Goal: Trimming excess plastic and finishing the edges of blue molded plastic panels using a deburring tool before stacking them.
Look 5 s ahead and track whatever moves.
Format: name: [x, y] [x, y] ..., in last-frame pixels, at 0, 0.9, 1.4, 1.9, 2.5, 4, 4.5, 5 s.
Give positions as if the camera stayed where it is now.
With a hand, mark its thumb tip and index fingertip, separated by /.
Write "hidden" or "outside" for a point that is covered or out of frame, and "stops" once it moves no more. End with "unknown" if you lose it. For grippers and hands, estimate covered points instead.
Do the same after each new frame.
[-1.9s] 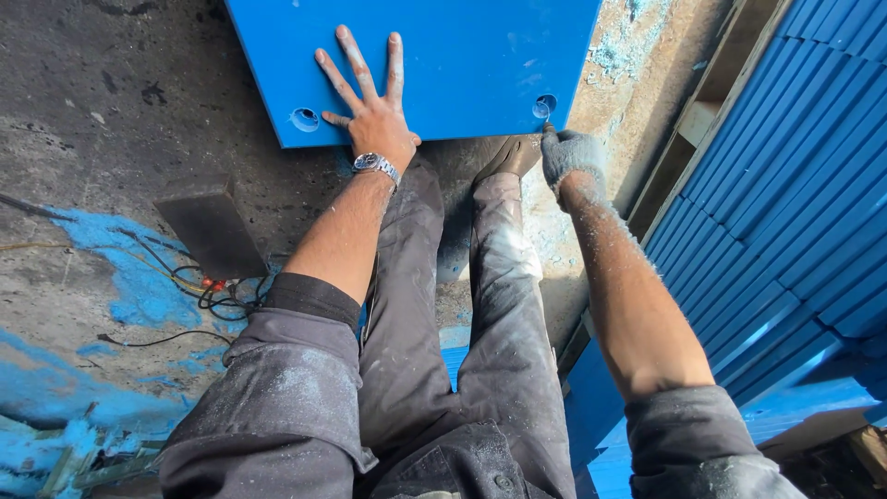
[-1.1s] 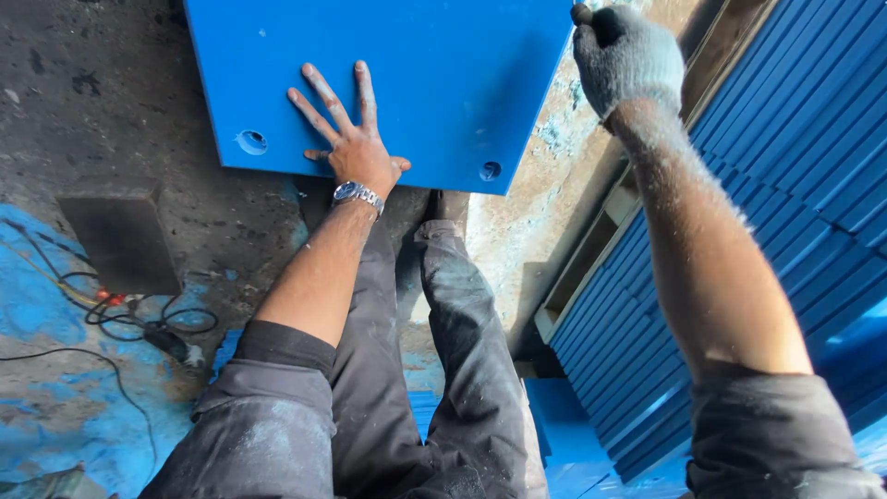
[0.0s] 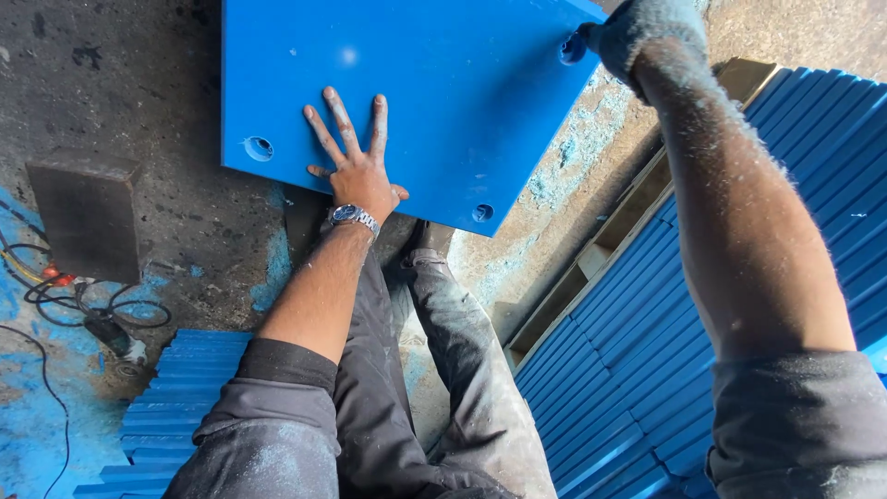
hand deburring tool: [586, 32] outside outside outside [290, 15] [250, 145] [255, 171] [247, 143]
left hand: [414, 195]/[383, 91] [315, 126]/[202, 47] [315, 125]/[209, 47] [312, 122]/[210, 48] [320, 131]/[215, 64] [311, 173]/[217, 150] stops
right hand: [589, 34]/[618, 50] outside outside outside [271, 24]/[321, 45] [240, 148]/[283, 159] [255, 183]/[281, 176] [237, 147]/[274, 160]

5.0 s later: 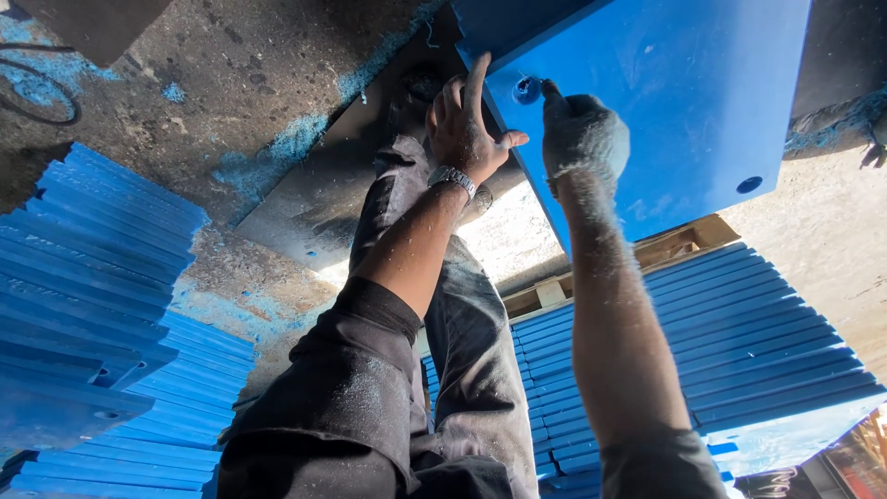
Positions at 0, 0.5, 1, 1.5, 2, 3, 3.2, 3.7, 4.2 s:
blue plastic panel with four holes: [658, 104] [658, 104] [658, 104] [625, 137] [546, 137] [594, 472] [604, 481] [604, 481] hidden
hand deburring tool: [549, 89] [527, 95] [536, 136] [598, 267] [619, 287] outside outside [582, 411] [598, 254]
left hand: [524, 137]/[481, 55] [499, 129]/[483, 55] [519, 127]/[481, 52] [484, 129]/[469, 93] [422, 115]/[409, 110] outside outside [508, 323]/[495, 308] [532, 188]/[586, 143]
right hand: [545, 88]/[551, 119] [521, 109]/[532, 122] [536, 134]/[528, 163] [583, 265]/[589, 272] [607, 285]/[606, 291] outside outside [583, 420]/[579, 400] [595, 263]/[592, 262]

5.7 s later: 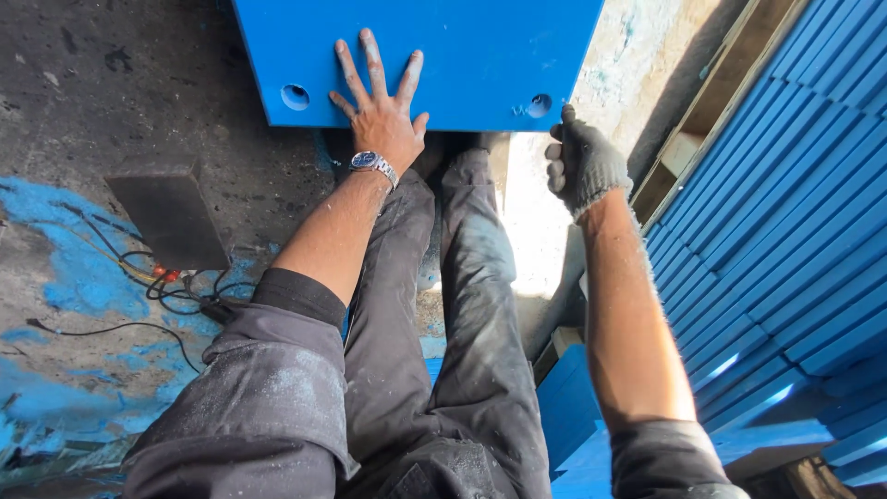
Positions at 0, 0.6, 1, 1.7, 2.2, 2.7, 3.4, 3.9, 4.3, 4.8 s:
hand deburring tool: [568, 112] outside outside outside outside outside outside outside outside [289, 38]
left hand: [428, 113]/[420, 45] [439, 75]/outside [437, 77]/outside [439, 72]/outside [441, 77]/outside [425, 63]/outside [349, 70]/[224, 29] [348, 70]/[231, 28] [343, 69]/[226, 28] [346, 100]/[238, 82]
right hand: [582, 121]/[557, 130] outside outside outside outside outside outside outside outside [295, 52]/[319, 48]

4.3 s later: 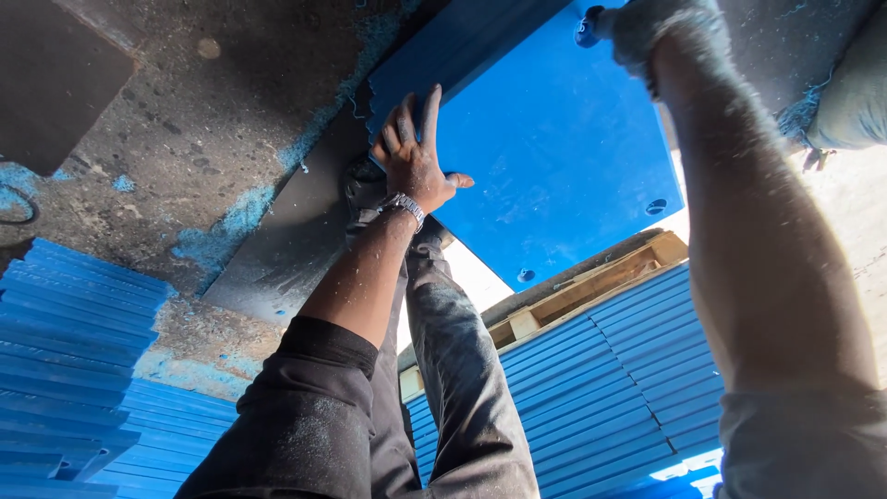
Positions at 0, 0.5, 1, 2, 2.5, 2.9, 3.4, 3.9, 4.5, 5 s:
blue plastic panel with four holes: [547, 146] [547, 146] [547, 146] [547, 146] [544, 174] [515, 203] [532, 340] outside outside outside
hand deburring tool: [596, 18] [495, 159] [435, 152] [448, 190] [554, 298] [567, 301] [561, 440] outside outside outside
left hand: [468, 176]/[434, 87] [450, 193]/[396, 118] [439, 196]/[381, 134] [433, 205]/[377, 146] [404, 206]/[370, 184] [401, 217]/[382, 204] [395, 303]/[377, 295] outside outside outside
right hand: [604, 43]/[630, 41] [499, 176]/[503, 180] [441, 165]/[462, 162] [459, 198]/[442, 199] [534, 293]/[546, 297] [549, 296]/[560, 289] [557, 446]/[553, 442] outside outside outside

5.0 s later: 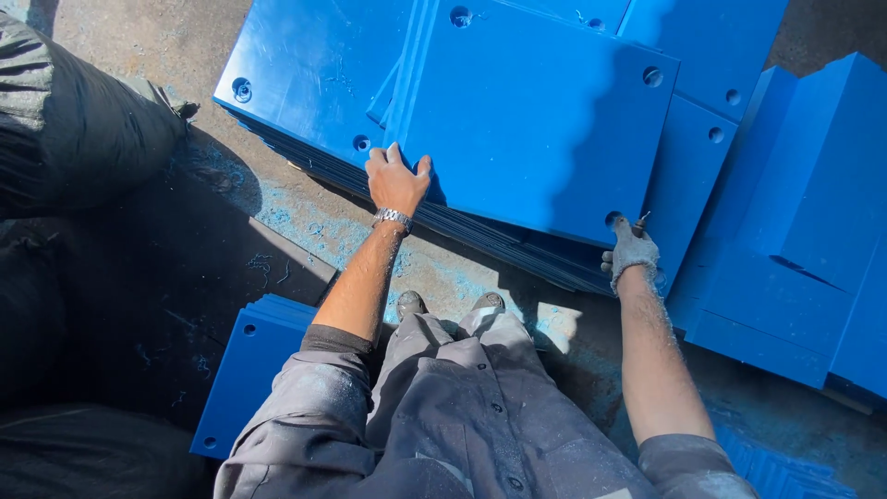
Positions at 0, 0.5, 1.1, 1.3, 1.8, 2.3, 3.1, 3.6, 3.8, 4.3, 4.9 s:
blue plastic panel with four holes: [538, 122] [551, 104] [530, 105] [543, 111] [619, 150] [640, 152] [739, 116] [819, 16] outside outside outside
hand deburring tool: [639, 227] [636, 205] [630, 205] [656, 196] [739, 160] [757, 145] [831, 57] outside outside outside outside
left hand: [429, 161]/[392, 144] [401, 117]/[394, 117] [374, 129]/[367, 143] [399, 157]/[389, 170] [525, 247]/[503, 272] [543, 254]/[519, 273] [676, 247]/[651, 258] [742, 151]/[744, 182] [752, 122]/[740, 158] [716, 70]/[702, 108] [722, 80]/[711, 112]
right hand: [619, 219]/[626, 228] [619, 200]/[624, 224] [615, 202]/[616, 217] [638, 198]/[637, 211] [728, 169]/[724, 183] [748, 146]/[736, 165] [821, 63]/[805, 79] outside outside outside outside

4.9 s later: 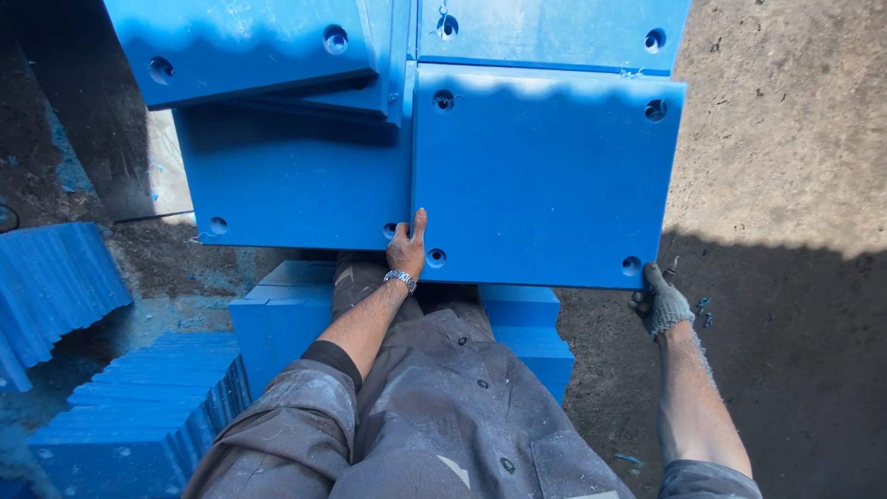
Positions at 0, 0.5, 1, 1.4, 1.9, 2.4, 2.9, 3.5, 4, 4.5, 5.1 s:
blue plastic panel with four holes: [243, 30] [243, 30] [243, 30] [243, 30] [243, 30] [243, 30] outside [207, 12] [295, 142] [401, 217] [540, 225]
blue plastic panel with four holes: [543, 177] [544, 152] [548, 148] [547, 145] [546, 147] [574, 166] stops
hand deburring tool: [668, 274] [670, 252] [646, 233] [645, 235] [640, 231] [423, 171] [365, 50] [357, 156] [416, 274] [542, 318] [664, 297]
left hand: [422, 215]/[415, 231] [426, 213]/[408, 221] [435, 203]/[407, 194] [435, 206]/[408, 195] [435, 206]/[409, 194] [173, 104]/[129, 104] [183, 79]/[115, 43] [222, 143]/[179, 117] [297, 233]/[310, 242] [255, 230]/[274, 219] [414, 273]/[418, 281]
right hand: [649, 265]/[643, 277] [651, 248]/[648, 258] [618, 232]/[629, 242] [619, 242]/[645, 242] [613, 240]/[640, 229] [395, 178]/[412, 172] [337, 53]/[377, 75] [325, 146]/[350, 160] [393, 269]/[399, 280] [523, 320]/[527, 339] [635, 301]/[645, 318]

